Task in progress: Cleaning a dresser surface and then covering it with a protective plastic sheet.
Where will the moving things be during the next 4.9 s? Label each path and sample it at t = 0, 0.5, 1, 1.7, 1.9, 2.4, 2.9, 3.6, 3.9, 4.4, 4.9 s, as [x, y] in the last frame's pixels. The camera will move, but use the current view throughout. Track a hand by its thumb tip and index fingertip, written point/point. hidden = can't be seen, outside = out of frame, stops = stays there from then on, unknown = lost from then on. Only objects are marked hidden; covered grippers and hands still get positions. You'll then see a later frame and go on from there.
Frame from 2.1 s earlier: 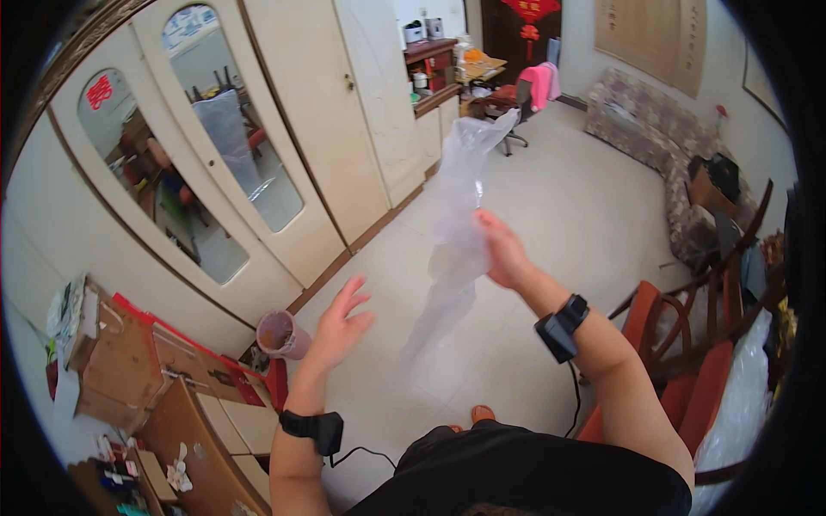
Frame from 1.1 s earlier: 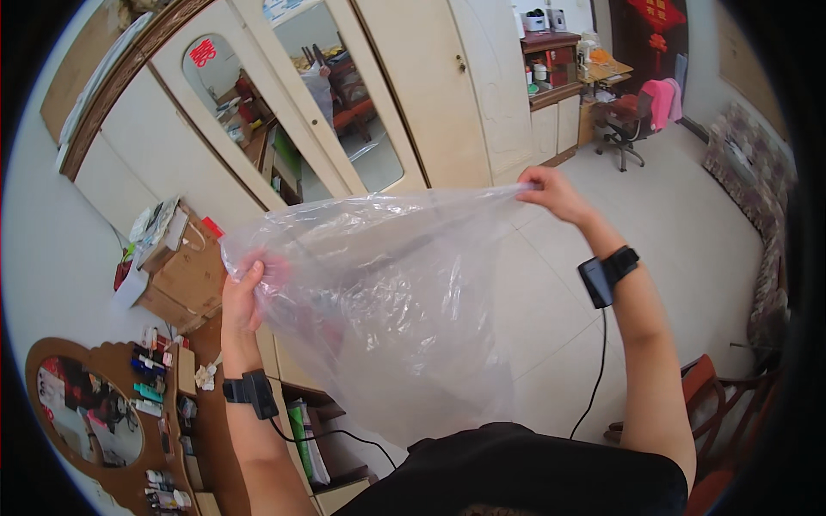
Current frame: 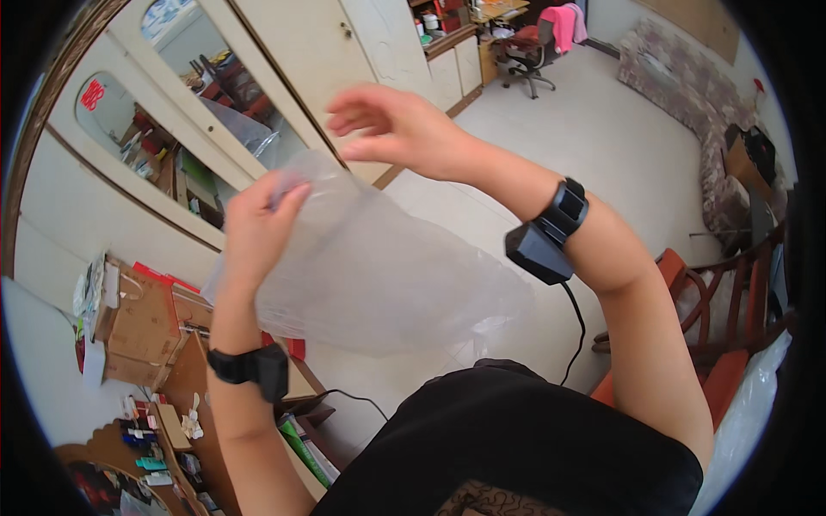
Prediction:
clear plastic sheet: [368, 271] [310, 266] [218, 400] [206, 491] [183, 500] [192, 498] [256, 480] [231, 465] [233, 472] [245, 467] [246, 462]
crumpled cream and white wad: [192, 421] [192, 421] [192, 421] [192, 421] [192, 421] [192, 421] [192, 421] [192, 421] [192, 421] [191, 432] [145, 403]
left hand: [302, 189]/[296, 184] [60, 226]/[63, 211] unknown
right hand: [354, 161]/[339, 123] [508, 256]/[506, 243] [457, 202]/[459, 197] [183, 263]/[182, 257] [131, 267]/[131, 260] [152, 303]/[144, 306] [244, 378]/[239, 383] [203, 395]/[198, 398] [177, 411]/[175, 413] [203, 426]/[205, 436] [167, 400]/[164, 397]

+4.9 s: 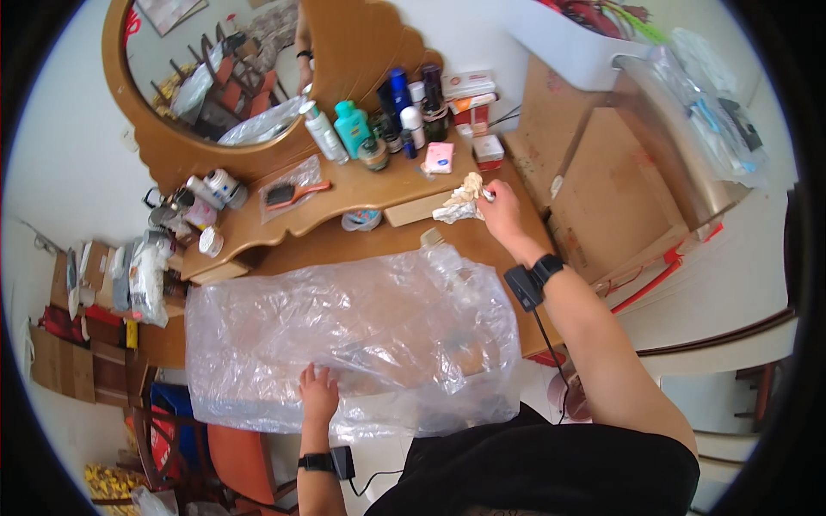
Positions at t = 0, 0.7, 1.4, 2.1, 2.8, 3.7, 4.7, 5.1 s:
clear plastic sheet: [351, 338] [417, 331] [417, 331] [417, 331] [417, 331] [375, 340] [376, 315] [394, 326]
crumpled cream and white wad: [462, 199] [555, 338] [563, 313] [546, 176] stops
beige comb: [435, 248] [435, 248] [435, 248] [435, 248] hidden [450, 245] [279, 180] [287, 176]
left hand: [335, 381]/[331, 364] [546, 348]/[552, 336] [545, 320]/[555, 301] [540, 186]/[544, 169] [459, 221]/[465, 213] [408, 258]/[412, 241] [248, 203]/[234, 195] [399, 331]/[396, 303]
right hand: [480, 201]/[486, 196] [556, 345]/[560, 328] [569, 353]/[562, 341] [576, 428]/[574, 425] [578, 383]/[576, 376] [536, 333]/[541, 330] [531, 310]/[545, 301] [553, 303]/[553, 296]

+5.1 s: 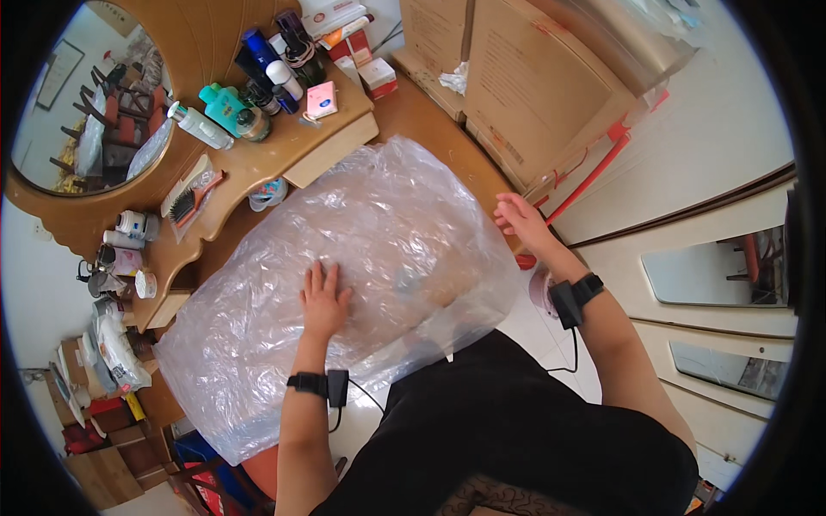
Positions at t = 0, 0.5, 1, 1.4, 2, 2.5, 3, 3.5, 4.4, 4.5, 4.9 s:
clear plastic sheet: [342, 290] [359, 301] [306, 328] [282, 331] [295, 324] [333, 305] [331, 310] [311, 327] [307, 320] [305, 321] [317, 306]
left hand: [349, 293]/[336, 266] [405, 306]/[394, 273] [383, 317]/[377, 294] [307, 325]/[317, 295] [282, 328]/[283, 304] [395, 328]/[385, 303] [374, 347]/[351, 327] [325, 377]/[300, 366] [270, 438]/[271, 428] [274, 438]/[273, 429] [276, 446]/[274, 439]
right hand: [499, 212]/[497, 204] [505, 275]/[509, 268] [469, 294]/[461, 272] [390, 279]/[376, 247] [409, 218]/[402, 211] [470, 212]/[463, 201] [432, 210]/[421, 182] [426, 197]/[414, 178] [407, 291]/[390, 266] [407, 290]/[389, 266] unknown

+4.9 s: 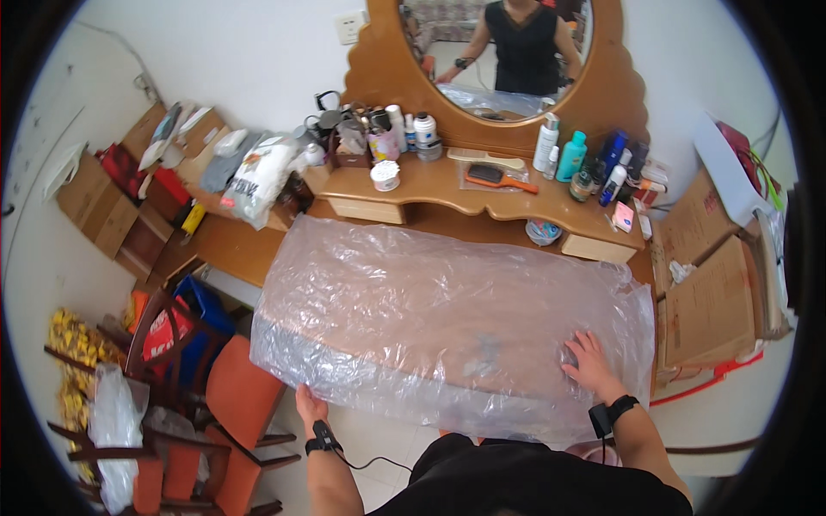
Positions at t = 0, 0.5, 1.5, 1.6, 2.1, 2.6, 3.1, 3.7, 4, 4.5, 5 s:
clear plastic sheet: [445, 329] [441, 329] [318, 326] [318, 326] hidden hidden hidden hidden hidden hidden hidden
left hand: [302, 384]/[305, 377] [384, 500]/[384, 497] outside outside outside outside unknown

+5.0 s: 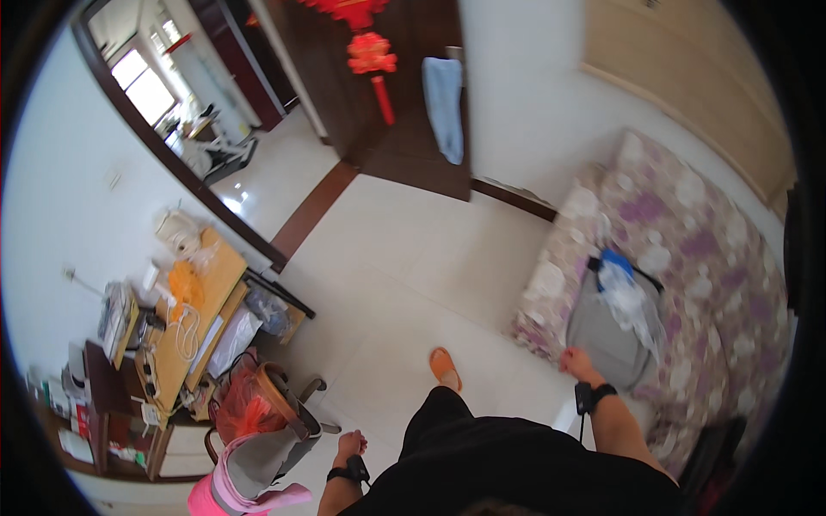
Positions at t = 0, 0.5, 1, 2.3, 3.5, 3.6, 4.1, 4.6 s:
left hand: [358, 433]/[363, 441] [327, 299]/[331, 310] [305, 317]/[310, 324] [247, 199]/[247, 202] [272, 109]/[271, 111] [281, 100]/[280, 102] [341, 70]/[339, 71] [390, 55]/[387, 56]
right hand: [561, 356]/[562, 360] [511, 295]/[513, 300] [420, 174]/[422, 176] [285, 110]/[287, 111] [323, 82]/[323, 85] [326, 75]/[326, 78] [357, 74]/[359, 77] [367, 87]/[367, 92]

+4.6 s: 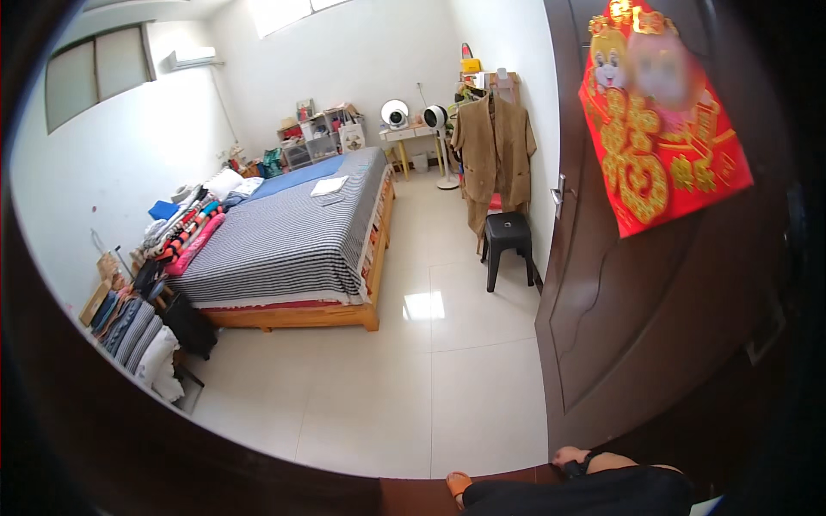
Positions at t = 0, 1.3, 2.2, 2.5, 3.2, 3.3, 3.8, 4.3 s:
left hand: outside [369, 278]/[368, 287] [391, 187]/[390, 192] [393, 187]/[391, 190] [383, 178]/[382, 182] [385, 173]/[384, 177] [398, 138]/[398, 141] [424, 119]/[425, 121]
right hand: [551, 464]/[554, 462] [490, 277]/[492, 282] [471, 230]/[474, 234] [471, 226]/[473, 227] [448, 172]/[450, 173] [451, 175]/[453, 177] [439, 161]/[439, 163] [438, 158]/[438, 159]

